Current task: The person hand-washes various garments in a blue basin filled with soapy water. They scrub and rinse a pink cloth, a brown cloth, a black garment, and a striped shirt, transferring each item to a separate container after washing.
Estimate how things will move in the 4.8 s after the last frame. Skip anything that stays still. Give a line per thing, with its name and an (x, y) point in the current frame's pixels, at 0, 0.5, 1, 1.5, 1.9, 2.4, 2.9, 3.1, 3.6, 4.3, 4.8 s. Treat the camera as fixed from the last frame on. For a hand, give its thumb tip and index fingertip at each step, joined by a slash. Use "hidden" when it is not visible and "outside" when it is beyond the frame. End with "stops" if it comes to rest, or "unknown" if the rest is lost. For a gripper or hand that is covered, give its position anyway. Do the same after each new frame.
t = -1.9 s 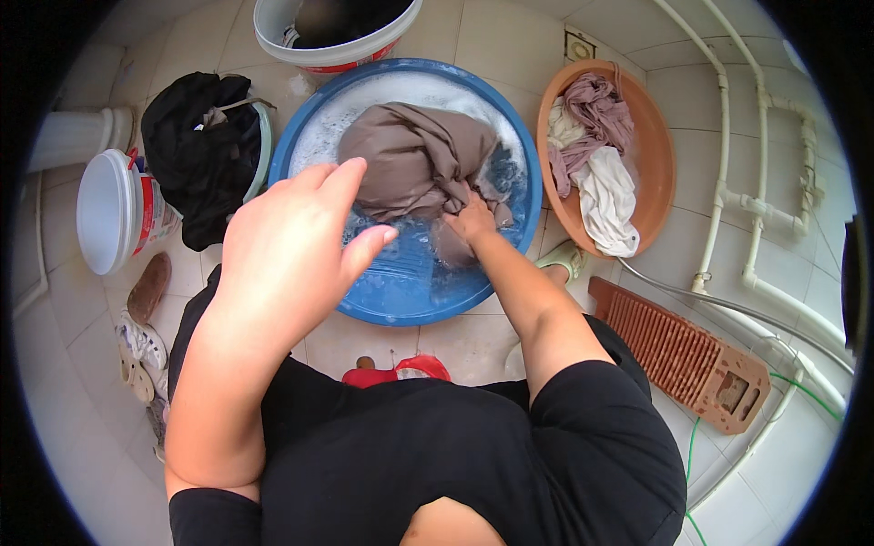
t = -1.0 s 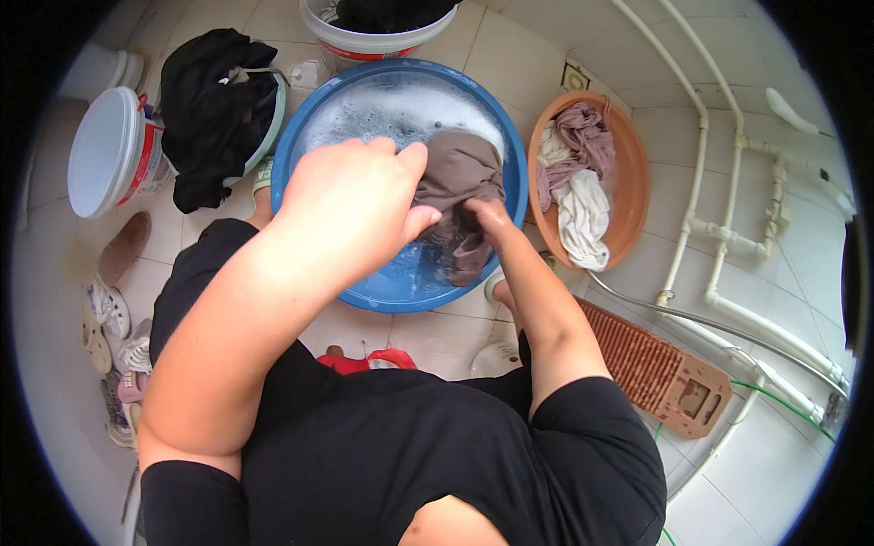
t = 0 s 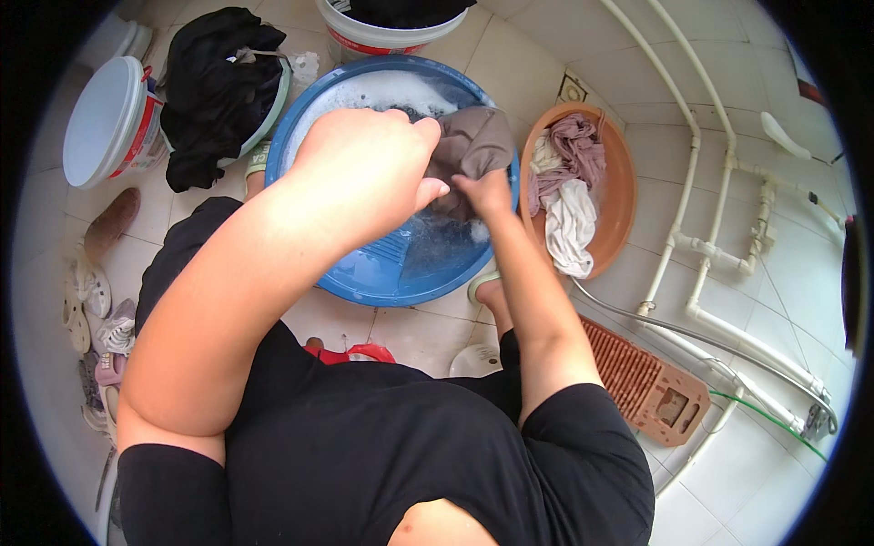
brown cloth: (472, 147) (461, 181) (456, 178) (468, 200) (605, 164) (473, 142) (445, 163) (437, 173) (450, 184) (529, 199) (401, 170)
left hand: (419, 187)/(413, 134) (413, 214)/(420, 151) (421, 228)/(427, 166) (418, 195)/(411, 148) (414, 187)/(406, 138) (396, 190)/(397, 134) (397, 205)/(410, 146) (402, 210)/(415, 150) (407, 207)/(416, 151) (450, 144)/(453, 126) (384, 203)/(408, 158)
right hand: (454, 182)/(482, 162) (423, 214)/(437, 188) (417, 245)/(425, 223) (487, 240)/(492, 218) (757, 192)/(751, 163) (485, 188)/(492, 164) (437, 210)/(438, 204) (427, 221)/(429, 217) (436, 255)/(431, 246) (614, 262)/(614, 192) (433, 214)/(453, 177)

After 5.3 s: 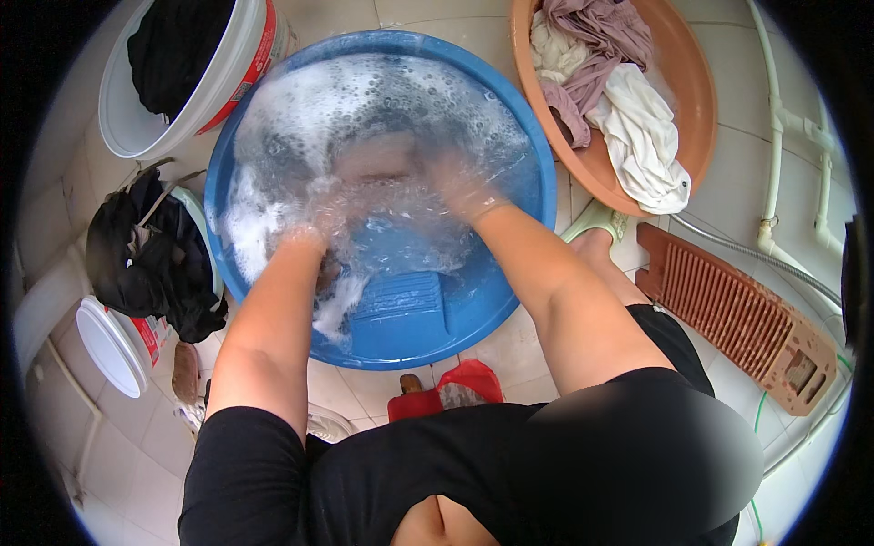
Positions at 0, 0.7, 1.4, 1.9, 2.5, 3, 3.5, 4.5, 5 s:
brown cloth: (380, 167) (377, 161) (386, 178) (371, 200) (366, 273) (376, 231) (377, 193) (295, 397) (335, 412)
left hand: (364, 201)/(349, 181) (321, 172)/(336, 163) (385, 203)/(364, 161) (338, 147)/(346, 159) (344, 234)/(326, 226) (356, 223)/(344, 209) (352, 163)/(333, 160) (378, 292)/(259, 219) (137, 441)/(131, 360)
right hand: (428, 177)/(425, 160) (328, 235)/(335, 223) (413, 173)/(418, 152) (388, 150)/(376, 169) (376, 294)/(384, 261) (375, 227)/(381, 207) (410, 177)/(413, 159) unknown

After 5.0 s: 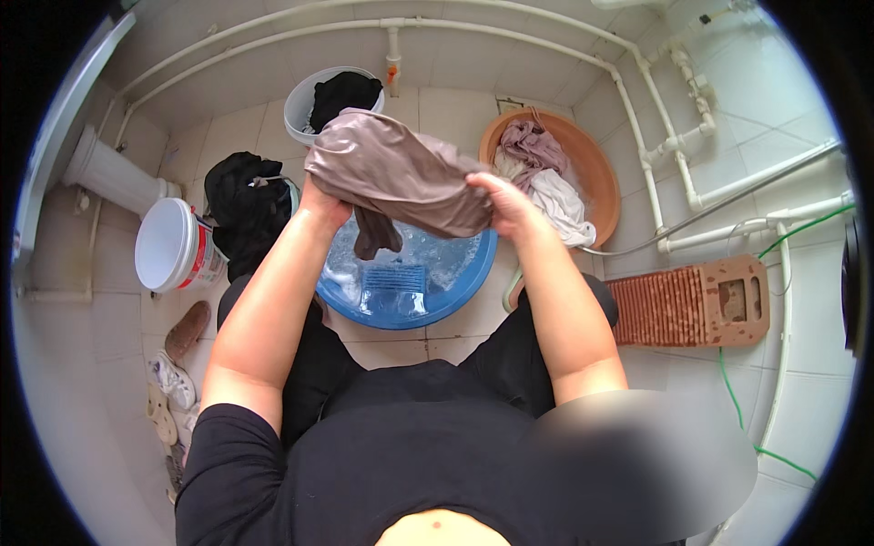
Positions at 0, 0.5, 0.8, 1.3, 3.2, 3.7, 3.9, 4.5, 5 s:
brown cloth: (396, 175) (399, 174) (382, 172) (375, 182) (402, 203) (399, 220) (415, 233) (414, 212) (428, 182)
left hand: (338, 140)/(357, 131) (355, 157)/(380, 144) (351, 154)/(367, 144) (353, 149)/(361, 124) (356, 167)/(352, 143) (338, 164)/(341, 150) (348, 161)/(351, 150) (368, 215)/(361, 193) (389, 199)/(383, 158)
right hand: (472, 169)/(466, 174) (472, 144)/(425, 145) (439, 145)/(401, 143) (452, 153)/(398, 176) (441, 204)/(441, 177) (444, 235)/(433, 225) (442, 249)/(440, 237) (425, 210)/(416, 224) (429, 153)/(410, 130)

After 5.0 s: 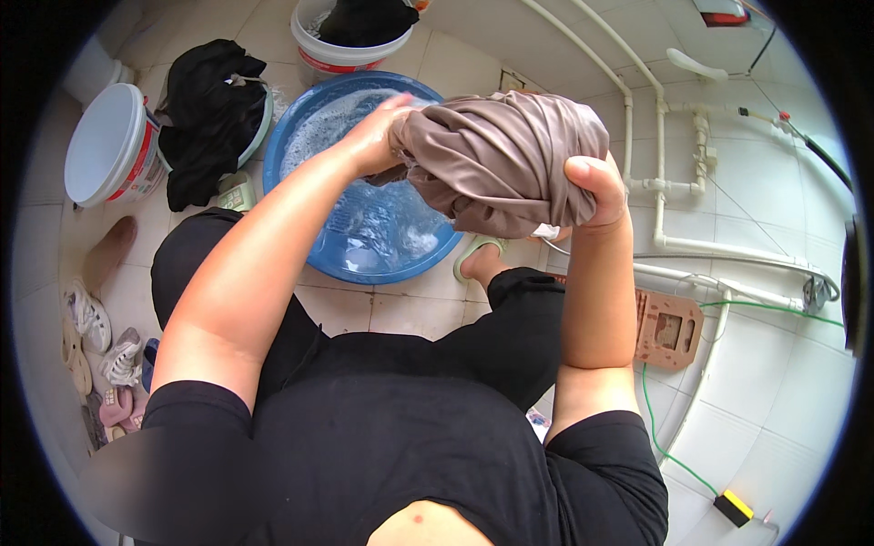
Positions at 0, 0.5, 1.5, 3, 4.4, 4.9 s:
brown cloth: (498, 161) (448, 158) (422, 168) (423, 128) (133, 103) hidden
black garment: (366, 20) (366, 20) (366, 20) (366, 20) (359, 23) (371, 61)
left hand: (418, 150)/(431, 103) (435, 123)/(461, 122) (428, 142)/(447, 124) (389, 71)/(420, 92) (296, 110)/(297, 117) (317, 53)/(337, 62)
right hand: (568, 161)/(529, 111) (467, 174)/(428, 158) (453, 174)/(410, 166) (505, 88)/(446, 71) (388, 31)/(386, 6) (408, 111)/(403, 76)

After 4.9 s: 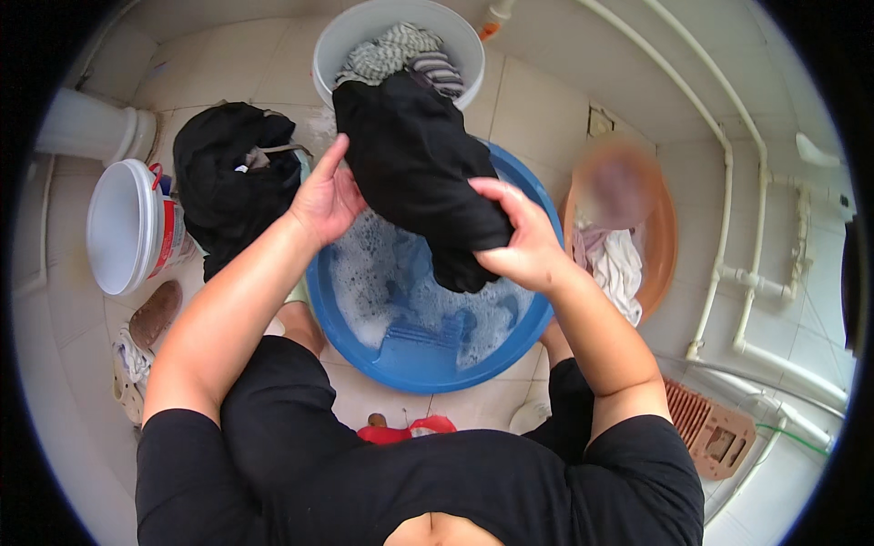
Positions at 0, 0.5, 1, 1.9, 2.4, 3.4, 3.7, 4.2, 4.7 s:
black garment: (417, 171) (436, 250) (433, 244) (436, 247) (424, 233) (443, 236) (432, 253) (439, 251) (440, 243)
left hand: (340, 139)/(375, 139) (402, 243)/(390, 216) (405, 229)/(392, 217) (407, 277)/(422, 249) (397, 201)/(401, 206) (415, 265)/(423, 216) (408, 274)/(415, 222) (394, 223)/(385, 214) (364, 302)/(396, 254)
right hand: (477, 245)/(469, 183) (471, 270)/(475, 229) (471, 251)/(476, 230) (451, 280)/(459, 242) (449, 228)/(466, 222) (473, 244)/(477, 221) (456, 243)/(457, 225) (492, 202)/(485, 202) (449, 261)/(476, 228)

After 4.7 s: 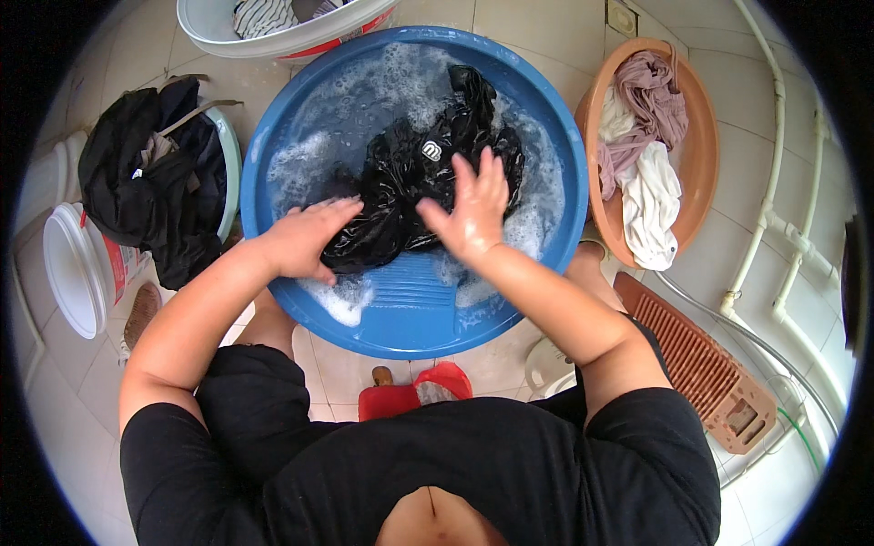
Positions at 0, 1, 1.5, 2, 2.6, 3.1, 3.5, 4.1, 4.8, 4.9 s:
black garment: (417, 177) (409, 171) (446, 226) (492, 335) (458, 330) (435, 214) (422, 185) (432, 250) stops
left hand: (332, 266)/(361, 199) (346, 170)/(343, 162) (366, 224)/(354, 193) (353, 366)/(334, 307) (347, 418)/(337, 386) (397, 198)/(390, 163) (379, 243)/(366, 203) (225, 244)/(258, 239) (218, 219)/(209, 179) (278, 228)/(269, 190)
right hand: (434, 197)/(465, 149) (439, 201)/(434, 197) (529, 224)/(540, 194) (629, 317)/(616, 291) (534, 373)/(535, 323) (510, 207)/(511, 190) (498, 248)/(509, 224) (566, 185)/(551, 182) (641, 193)/(638, 176) (577, 196)/(571, 182)

